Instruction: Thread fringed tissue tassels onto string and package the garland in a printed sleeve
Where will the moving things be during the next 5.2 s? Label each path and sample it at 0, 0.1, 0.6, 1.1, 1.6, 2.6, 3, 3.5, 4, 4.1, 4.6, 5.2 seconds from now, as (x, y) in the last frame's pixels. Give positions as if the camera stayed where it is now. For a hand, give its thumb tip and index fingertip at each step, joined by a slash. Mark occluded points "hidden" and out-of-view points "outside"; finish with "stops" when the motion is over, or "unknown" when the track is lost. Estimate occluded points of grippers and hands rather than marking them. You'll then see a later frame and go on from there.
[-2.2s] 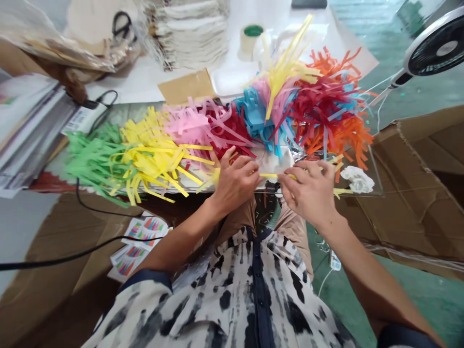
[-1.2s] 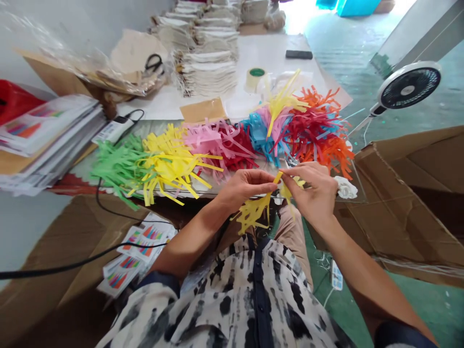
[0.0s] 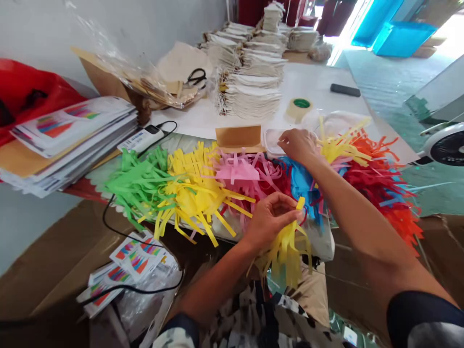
yellow fringed tissue tassel: (289, 242) (286, 240) (273, 238) (274, 258) (289, 265) (306, 285) (314, 289) (318, 287) (324, 292) (325, 295) (326, 293) (328, 284)
left hand: (310, 217)/(295, 208) (305, 216)/(294, 205) (285, 207)/(281, 209) (297, 231)/(290, 225) (328, 271)/(319, 265) (363, 312)/(346, 299) (368, 308)/(343, 292) (370, 310)/(355, 305) (371, 315)/(361, 316) (372, 318)/(363, 318) (374, 325)/(366, 308) (381, 315)/(361, 297)
right hand: (281, 143)/(280, 141) (277, 145)/(278, 141) (282, 145)/(276, 140) (306, 211)/(303, 205) (341, 267)/(337, 258) (357, 298)/(355, 295) (359, 305)/(365, 304) (366, 304)/(374, 297) (376, 315)/(384, 313) (378, 319)/(385, 318) (383, 317)/(393, 324) (379, 301)/(378, 305)

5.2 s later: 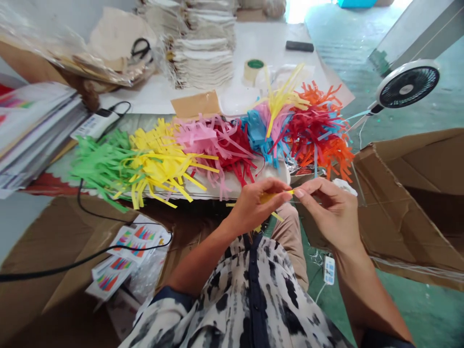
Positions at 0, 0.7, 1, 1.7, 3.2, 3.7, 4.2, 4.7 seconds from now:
yellow fringed tissue tassel: (270, 198) (283, 145) (288, 73) hidden (285, 96) stops
green fringed tissue tassel: hidden hidden hidden (91, 161) hidden (244, 210) (260, 220) (260, 202)
left hand: (293, 197)/(288, 196) (259, 185)/(257, 192) (153, 164)/(161, 167) (78, 165)/(79, 169) (93, 185)/(96, 153) (248, 198)/(244, 197) (266, 208)/(267, 198) (245, 192)/(238, 178)
right hand: (296, 193)/(297, 197) (314, 103)/(304, 112) (266, 98)/(273, 89) (133, 146)/(129, 147) unknown

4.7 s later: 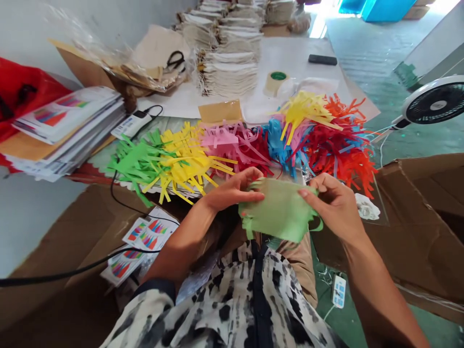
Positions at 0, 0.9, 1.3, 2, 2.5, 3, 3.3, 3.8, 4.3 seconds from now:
green fringed tissue tassel: (279, 208) (286, 195) (284, 191) (282, 191) (290, 191) (279, 191) (278, 190) (287, 198) (290, 198)
left hand: (267, 197)/(258, 183) (274, 211)/(283, 201) (272, 188)/(269, 192) (271, 184)/(267, 183) (278, 192)/(286, 193) (253, 184)/(258, 183) (255, 177)/(259, 169) (287, 217)/(294, 201) (281, 207)/(284, 202)
right hand: (299, 190)/(311, 196) (301, 213)/(291, 199) (298, 192)/(300, 195) (295, 186)/(301, 193) (335, 195)/(327, 180) (300, 210)/(294, 195) (298, 209)/(292, 197) (333, 207)/(331, 200) (302, 209)/(299, 205)

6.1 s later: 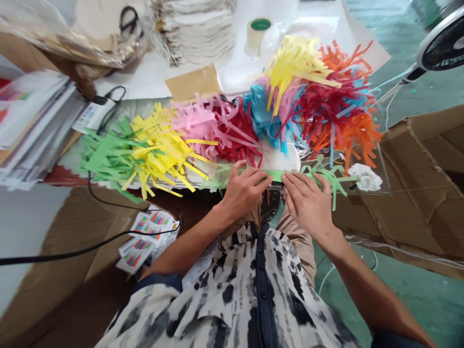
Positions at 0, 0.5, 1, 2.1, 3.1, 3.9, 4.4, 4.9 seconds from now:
green fringed tissue tassel: (276, 176) (279, 176) (278, 175) (270, 173) (276, 174) (272, 179) (277, 198) (278, 203)
left hand: (263, 182)/(273, 181) (269, 180)/(273, 180) (270, 175)/(264, 175) (246, 169)/(250, 174) (270, 171)/(263, 169) (268, 190)/(272, 190) (288, 194)/(288, 193) (315, 169)/(295, 171)
right hand: (286, 192)/(277, 179) (290, 182)/(281, 179) (291, 176)/(291, 177) (301, 183)/(292, 180) (287, 172)/(290, 174) (280, 191)/(270, 187) (299, 185)/(287, 183) (306, 154)/(301, 160)

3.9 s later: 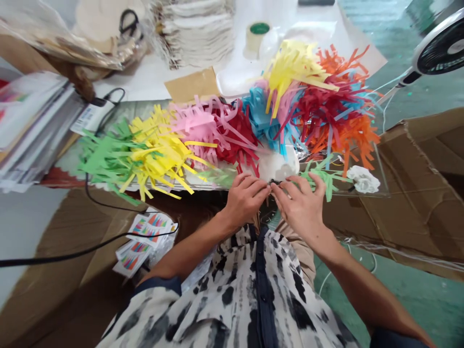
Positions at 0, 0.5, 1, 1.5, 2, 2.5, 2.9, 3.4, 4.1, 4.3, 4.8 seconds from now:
green fringed tissue tassel: (271, 182) (276, 196) (274, 194) (253, 188) (220, 180) (218, 187) (225, 192) (251, 182) (259, 189) (263, 189) (272, 188)
left hand: (267, 193)/(271, 192) (287, 197)/(287, 196) (313, 173)/(294, 175) (248, 157)/(246, 151) (202, 146)/(206, 149) (201, 150)/(208, 152) (209, 153)/(214, 155) (266, 177)/(264, 179) (281, 189)/(280, 192) (282, 189)/(283, 193) (303, 192)/(298, 192)
right hand: (279, 193)/(269, 190) (298, 188)/(286, 186) (304, 157)/(299, 164) (241, 138)/(242, 148) (230, 91)/(232, 89) (233, 81)/(233, 79) (221, 113)/(224, 117) (277, 172)/(261, 164) (292, 187)/(285, 184) (295, 188)/(291, 184) (305, 189)/(305, 185)

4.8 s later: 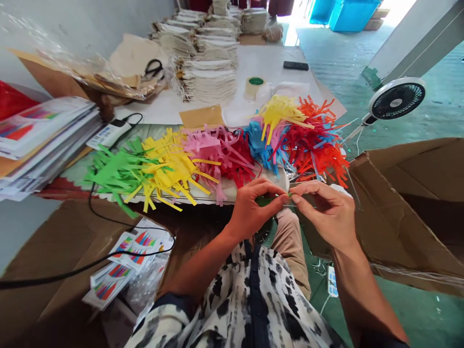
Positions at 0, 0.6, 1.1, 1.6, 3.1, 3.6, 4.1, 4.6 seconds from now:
green fringed tissue tassel: (268, 200) (274, 200) (279, 211) (283, 210) (248, 114) stops
left hand: (292, 197)/(288, 199) (296, 196)/(294, 193) (304, 195)/(293, 189) (300, 197)/(293, 210) unknown
right hand: (293, 197)/(293, 193) (300, 193)/(301, 195) (308, 190)/(307, 188) (316, 186)/(313, 190) unknown

